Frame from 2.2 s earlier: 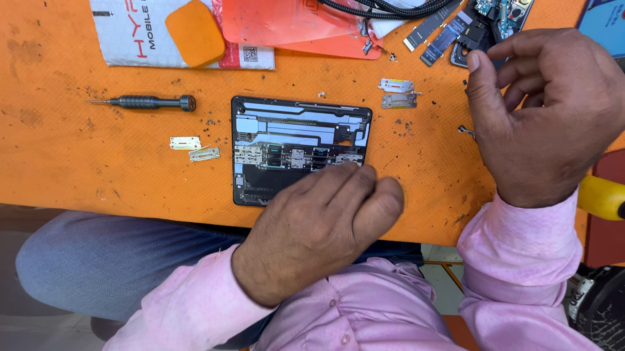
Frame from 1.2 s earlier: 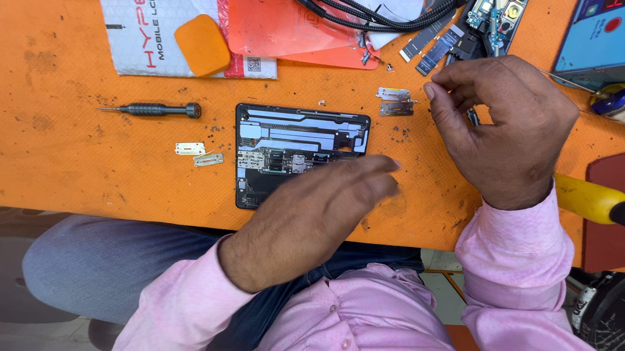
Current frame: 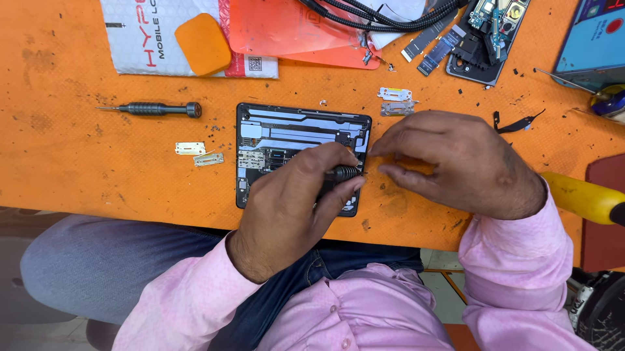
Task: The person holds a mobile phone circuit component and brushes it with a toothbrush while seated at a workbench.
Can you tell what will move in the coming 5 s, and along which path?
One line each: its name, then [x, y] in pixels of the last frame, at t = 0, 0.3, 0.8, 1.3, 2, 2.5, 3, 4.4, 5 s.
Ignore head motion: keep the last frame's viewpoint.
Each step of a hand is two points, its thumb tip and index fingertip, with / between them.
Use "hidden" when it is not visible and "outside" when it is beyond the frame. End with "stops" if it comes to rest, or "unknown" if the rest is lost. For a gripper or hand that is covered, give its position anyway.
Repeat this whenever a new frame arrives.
dark precision screwdriver with ribbed grip: [338, 175] [324, 162] [312, 162] [307, 163] [313, 165] [308, 166] [307, 165] [326, 174] hidden
left hand: [357, 185]/[342, 150] [355, 172]/[326, 136] [340, 170]/[313, 137] [338, 169]/[305, 145] [339, 177]/[309, 159] [336, 173]/[302, 160] [337, 170]/[302, 158] [348, 176]/[319, 166] [383, 197]/[383, 198]
right hand: [385, 174]/[381, 154] [385, 180]/[385, 164] [410, 144]/[409, 125] [392, 169]/[400, 144] [373, 182]/[383, 162] [371, 183]/[382, 163] [372, 184]/[378, 164] [438, 111]/[449, 105] [459, 84]/[459, 78]

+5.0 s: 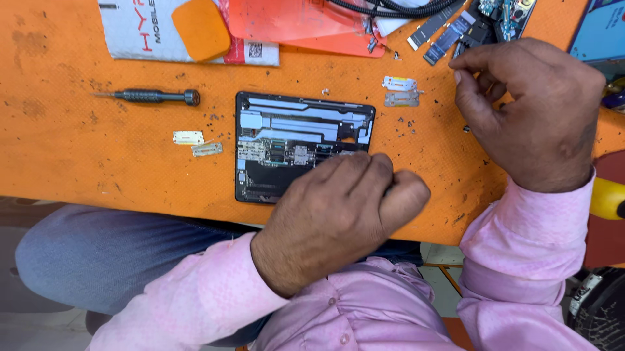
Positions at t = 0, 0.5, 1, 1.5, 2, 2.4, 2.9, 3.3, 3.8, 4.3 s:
dark precision screwdriver with ribbed grip: hidden hidden hidden hidden hidden hidden [350, 154] [322, 133] [327, 158] hidden
left hand: [389, 188]/[390, 189] [397, 203]/[410, 185] [388, 187]/[394, 170] [381, 198]/[405, 170] [371, 209]/[399, 180] [364, 197]/[390, 165] [364, 163]/[358, 126] [356, 146]/[324, 107] [348, 163]/[328, 136] [346, 215]/[369, 190]
right hand: [469, 72]/[471, 66] [481, 62]/[480, 61] [494, 64]/[488, 56] [528, 76]/[494, 65] [512, 60]/[506, 50] [517, 63]/[511, 53] [517, 65]/[511, 54] [381, 170]/[384, 140] [403, 135]/[414, 116] [409, 141]/[413, 122]

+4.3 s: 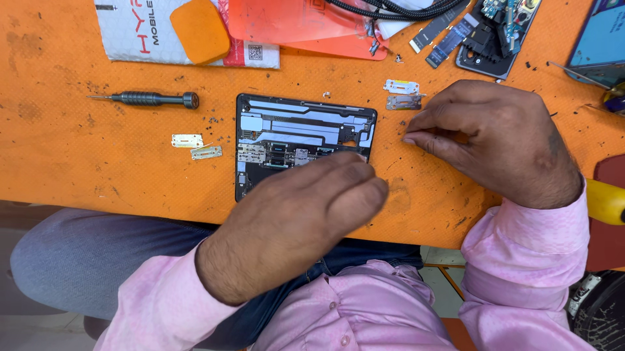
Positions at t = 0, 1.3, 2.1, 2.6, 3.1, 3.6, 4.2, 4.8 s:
left hand: [349, 218]/[371, 193] [355, 212]/[381, 182] [355, 176]/[362, 148] [366, 173]/[343, 145] [369, 170]/[351, 147] [383, 196]/[390, 183] [376, 203]/[394, 177] [363, 215]/[394, 186]
right hand: [411, 142]/[416, 123] [433, 111]/[425, 98] [488, 92]/[481, 72] [376, 172]/[378, 149] [410, 124]/[411, 107] [407, 127]/[406, 111] [420, 122]/[412, 104] [413, 133]/[408, 111]

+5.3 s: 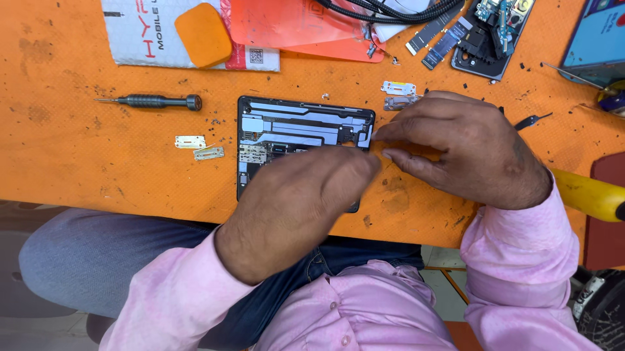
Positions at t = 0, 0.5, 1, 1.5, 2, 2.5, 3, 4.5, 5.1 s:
dark precision screwdriver with ribbed grip: hidden [327, 160] [187, 183] [167, 188] [262, 194] [310, 177] hidden hidden [324, 167]
left hand: [355, 193]/[371, 161] [362, 167]/[335, 140] [214, 178]/[165, 171] [189, 181]/[161, 166] [289, 194]/[246, 173] [327, 182]/[307, 146] [344, 214]/[361, 177] [339, 215]/[366, 178] [351, 178]/[326, 140]
right hand: [389, 155]/[384, 136] [382, 167]/[385, 154] [392, 128]/[400, 110] [395, 126]/[394, 112] [382, 137]/[385, 126] [368, 170]/[372, 153] [369, 171]/[372, 152] [385, 145]/[384, 127] [365, 178]/[365, 156]

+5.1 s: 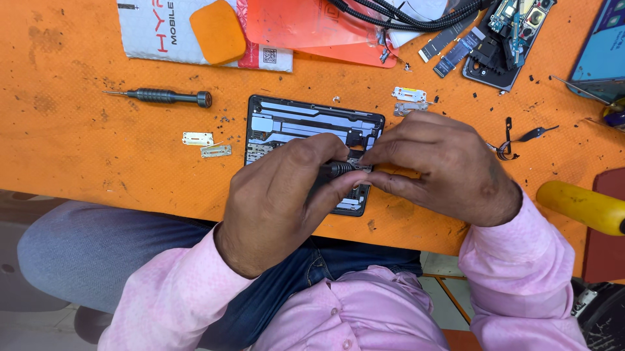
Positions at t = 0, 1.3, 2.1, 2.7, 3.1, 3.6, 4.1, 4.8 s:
dark precision screwdriver with ribbed grip: [334, 170] [246, 161] hidden hidden hidden hidden hidden [251, 166]
left hand: [360, 182]/[338, 143] [271, 159]/[240, 137] [262, 179]/[260, 162] [262, 174]/[263, 153] [281, 162]/[253, 152] [276, 171]/[250, 157] [274, 173]/[252, 161] [270, 164]/[249, 148]
right hand: [370, 182]/[371, 161] [398, 142]/[400, 127] [399, 143]/[401, 130] [400, 143]/[400, 127] [402, 144]/[399, 131] [401, 146]/[392, 132] [407, 146]/[399, 131] [390, 143]/[383, 134]

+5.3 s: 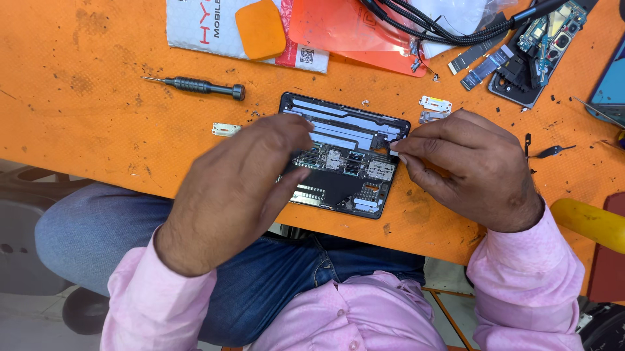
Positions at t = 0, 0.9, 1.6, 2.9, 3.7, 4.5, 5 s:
dark precision screwdriver with ribbed grip: [306, 158] [327, 165] [206, 133] [235, 130] [238, 146] stops
left hand: [301, 177]/[296, 143] [360, 177]/[333, 146] [238, 137]/[174, 133] [231, 167]/[236, 137] [260, 184]/[244, 163] stops
right hand: [407, 156]/[401, 144] [381, 174]/[388, 162] [432, 147]/[431, 132] [321, 172]/[318, 150] [276, 162]/[275, 148] [283, 162]/[282, 154] [282, 166]/[281, 148]

